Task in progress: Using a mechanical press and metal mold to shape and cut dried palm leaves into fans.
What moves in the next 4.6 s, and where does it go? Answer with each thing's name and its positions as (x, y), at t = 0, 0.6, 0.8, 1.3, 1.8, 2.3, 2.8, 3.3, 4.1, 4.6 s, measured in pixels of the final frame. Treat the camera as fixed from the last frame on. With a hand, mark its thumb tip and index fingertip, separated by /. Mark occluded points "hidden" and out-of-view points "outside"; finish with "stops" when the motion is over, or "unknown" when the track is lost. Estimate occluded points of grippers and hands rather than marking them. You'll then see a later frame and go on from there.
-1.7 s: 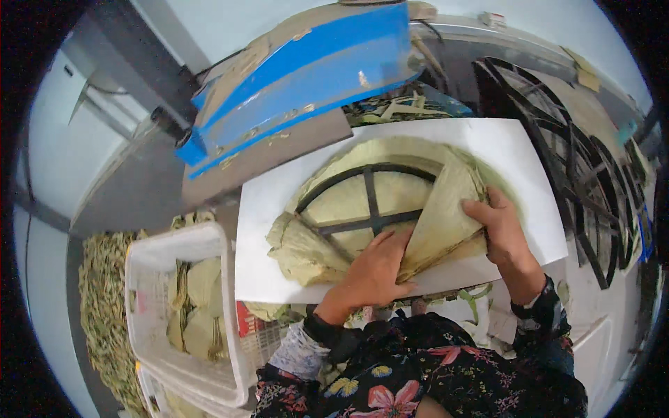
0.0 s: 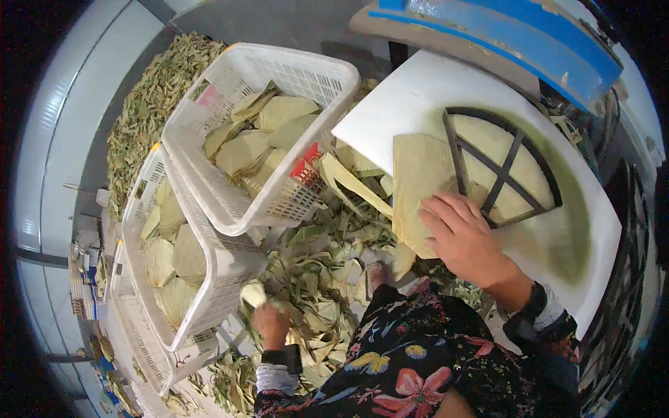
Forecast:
small black fan-shaped metal mold: (502, 169) (502, 169) (502, 169) (502, 169) (502, 169) (502, 169) (494, 164) (470, 190) (587, 223) hidden
pale stack of leaves trimmed to a fan shape: (423, 188) (406, 188) (403, 183) (408, 170) (408, 170) (408, 170) (408, 170) (443, 209) (406, 192) (183, 197)
bunch of leaf trimmings: (355, 186) (334, 200) (330, 210) (320, 199) (312, 203) (349, 185) hidden hidden hidden hidden
left hand: (282, 316)/(264, 315) (387, 237)/(406, 225) (390, 240)/(398, 229) (388, 241)/(395, 235) (390, 239)/(392, 235) (396, 262)/(395, 253) (366, 244)/(369, 232) (407, 231)/(419, 222) (363, 229)/(359, 207) (166, 231)/(165, 221)
right hand: (427, 245)/(421, 210) (410, 231)/(408, 191) (397, 237)/(390, 203) (402, 232)/(393, 227) (401, 236)/(403, 235) (396, 220)/(398, 220) (489, 171)/(494, 145) (467, 193)/(470, 179) (585, 219)/(587, 209) (543, 187)/(552, 170)

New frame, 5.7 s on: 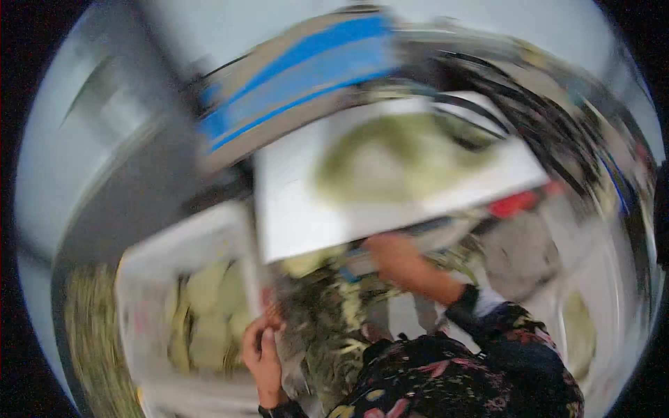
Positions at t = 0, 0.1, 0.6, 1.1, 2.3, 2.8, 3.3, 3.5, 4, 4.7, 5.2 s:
small bundle of fan-shaped leaves: hidden hidden hidden hidden (187, 407) (178, 414) (167, 407) (184, 417) hidden hidden hidden
left hand: (270, 331)/(267, 319) (327, 310)/(328, 300) (496, 327)/(495, 323) (423, 384)/(424, 373) (197, 415)/outside outside outside outside (233, 398)/(226, 387) (533, 346)/(538, 340) (536, 344)/(537, 336)
right hand: (388, 257)/(379, 244) (412, 294)/(406, 285) (531, 337)/(544, 322) (547, 325)/(552, 315) (444, 350)/(446, 339) (442, 348)/(444, 339) (442, 348)/(444, 341) (444, 351)/(445, 345) (431, 394)/(430, 388) (528, 390)/(529, 387) (546, 386)/(543, 386)

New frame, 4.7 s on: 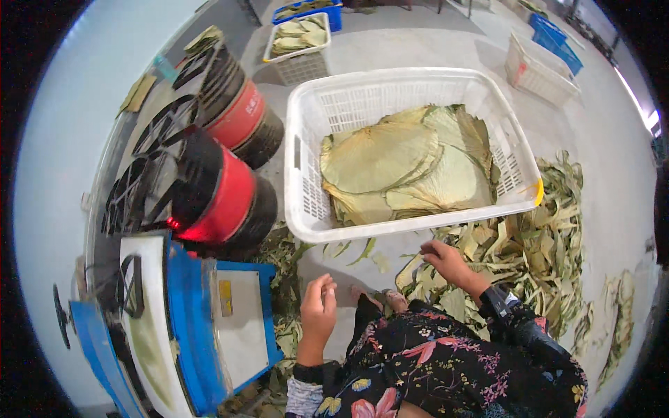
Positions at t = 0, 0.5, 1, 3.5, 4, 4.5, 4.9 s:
stack of dried leaves with a green patch: (444, 172) (444, 172) (444, 172) (114, 333) (142, 344) (125, 330) (139, 333)
left hand: (330, 289)/(327, 276) (366, 236)/(357, 229) (360, 244)/(352, 237) (170, 400)/(153, 381) (162, 380)/(160, 374) (166, 416)/(157, 414) (170, 402)/(164, 403)
right hand: (427, 256)/(426, 248) (452, 193)/(453, 191) (460, 169)/(466, 161) (139, 284)/(137, 288) (144, 318)/(147, 320) (143, 316)/(141, 303) (142, 314)/(143, 303)

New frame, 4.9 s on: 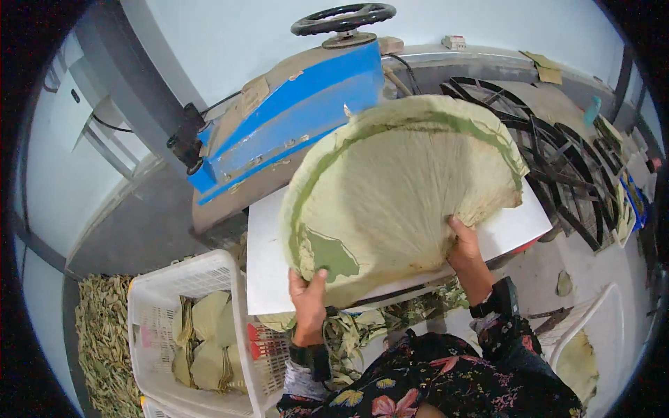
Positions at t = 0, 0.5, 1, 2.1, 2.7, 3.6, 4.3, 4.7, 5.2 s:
small black fan-shaped metal mold: hidden (473, 163) (473, 163) (546, 96) (533, 106) hidden hidden hidden hidden
large black fan-shaped metal mold: (486, 101) (486, 101) (486, 101) (486, 101) (486, 101) (478, 165) (389, 214) stops
stack of dried leaves with a green patch: (397, 196) (390, 219) (378, 220) (379, 226) stops
left hand: (323, 269)/(308, 252) (315, 248)/(299, 227) (410, 278)/(409, 258) (386, 293)/(384, 277) (377, 303)/(373, 288) (411, 278)/(414, 258) (414, 287)/(414, 267) (409, 281)/(409, 265) (394, 290)/(401, 272)
right hand: (450, 219)/(446, 203) (422, 234)/(421, 226) (445, 239)/(441, 228) (553, 104)/(557, 106) (541, 109)/(545, 110) (512, 172)/(512, 167) (401, 208)/(399, 202) (398, 213)/(394, 207) (399, 215)/(395, 204)

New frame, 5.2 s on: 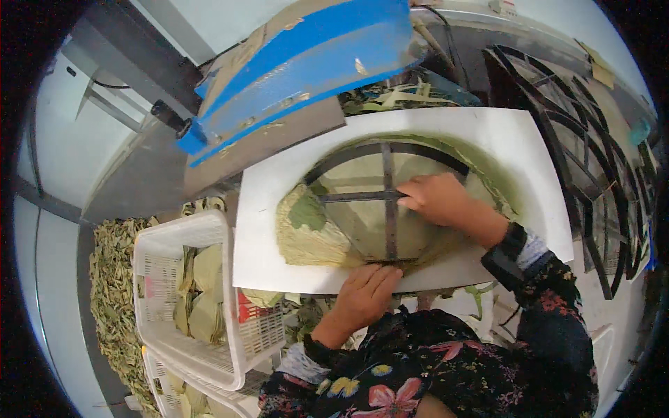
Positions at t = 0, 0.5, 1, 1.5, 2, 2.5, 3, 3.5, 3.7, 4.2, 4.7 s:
stack of dried leaves with a green patch: (387, 207) (387, 207) (387, 207) (387, 207) (387, 207) (387, 207) (387, 207) (387, 207) (387, 207) (386, 204) (372, 240)
leaf trimmings with a green patch: hidden hidden hidden hidden hidden hidden hidden hidden hidden (464, 211) (358, 237)
blue press swing arm: (298, 78) (305, 83) (301, 92) (324, 124) (350, 131) (361, 138) (362, 136) (311, 126) (296, 103) (296, 68) (296, 68)
left hand: (382, 289)/(393, 272) (173, 105)/(166, 104) (170, 128)/(172, 128) (127, 167)/(142, 154) (160, 180)/(172, 165) (193, 202)/(198, 186) (190, 195)/(197, 185) (188, 211)/(168, 184) (223, 191)/(184, 178) (427, 267)/(429, 228) (358, 314)/(343, 290)
right hand: (406, 203)/(403, 188) (408, 286)/(416, 252) (401, 282)/(409, 249) (308, 281)/(312, 208) (383, 219)/(361, 241) (443, 223)/(419, 235) (441, 230)/(408, 228) (513, 224)/(531, 209) (517, 210)/(511, 202) (479, 206)/(476, 199) (439, 235)/(421, 205)

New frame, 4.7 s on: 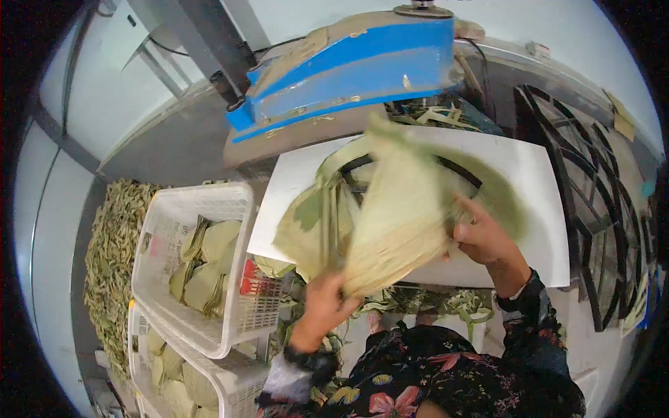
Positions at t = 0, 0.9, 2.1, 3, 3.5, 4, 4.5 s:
large black fan-shaped metal mold: (418, 193) (405, 197) (493, 185) (476, 185) stops
stack of dried leaves with a green patch: (392, 204) (392, 204) (199, 302) hidden hidden hidden hidden
leaf trimmings with a green patch: (376, 219) (302, 272) hidden hidden hidden hidden hidden
left hand: (359, 299)/(351, 272) (331, 336)/(332, 326) (229, 314)/(222, 302) (314, 328)/(322, 322) (413, 373)/(419, 368) (408, 379)/(411, 373) (416, 385)/(417, 377)
right hand: (450, 223)/(437, 198) (404, 202)/(401, 187) (507, 184)/(509, 165) (394, 366)/(395, 356) outside outside outside

